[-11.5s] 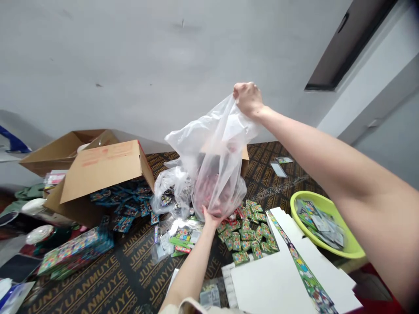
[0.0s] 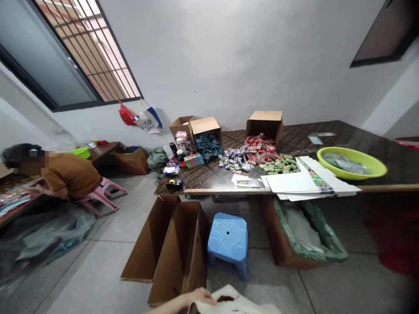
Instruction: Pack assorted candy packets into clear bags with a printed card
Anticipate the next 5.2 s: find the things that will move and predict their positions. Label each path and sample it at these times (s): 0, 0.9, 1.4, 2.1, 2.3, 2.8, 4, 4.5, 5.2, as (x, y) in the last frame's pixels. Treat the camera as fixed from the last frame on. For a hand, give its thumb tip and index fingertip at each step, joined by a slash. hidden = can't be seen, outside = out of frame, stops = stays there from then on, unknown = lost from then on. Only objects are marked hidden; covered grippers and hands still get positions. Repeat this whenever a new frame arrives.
black thermos bottle: (174, 150) (174, 150) (174, 150) (174, 150) (174, 150) (172, 151) (171, 152) (168, 154) (165, 154)
black thermos cap: (172, 145) (172, 145) (172, 145) (172, 145) (172, 145) (170, 145) (169, 140) (174, 127) (184, 135)
left hand: (216, 312)/(211, 313) (246, 231)/(243, 229) (207, 178)/(206, 181) (180, 156)/(178, 155) (179, 156)/(178, 155) (175, 150)/(170, 149) (174, 153)/(172, 150) (172, 155)/(170, 152) (168, 154)/(169, 152)

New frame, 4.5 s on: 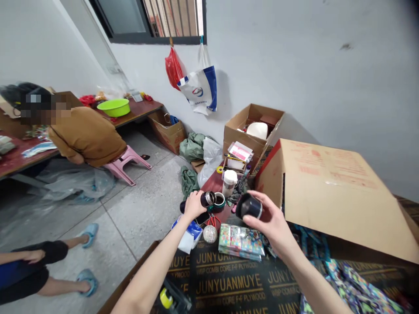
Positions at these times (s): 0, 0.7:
black thermos cap: (249, 208) (271, 255)
left hand: (205, 207)/(205, 196) (199, 199)/(202, 191)
right hand: (245, 217)/(249, 194) (268, 267)/(263, 239)

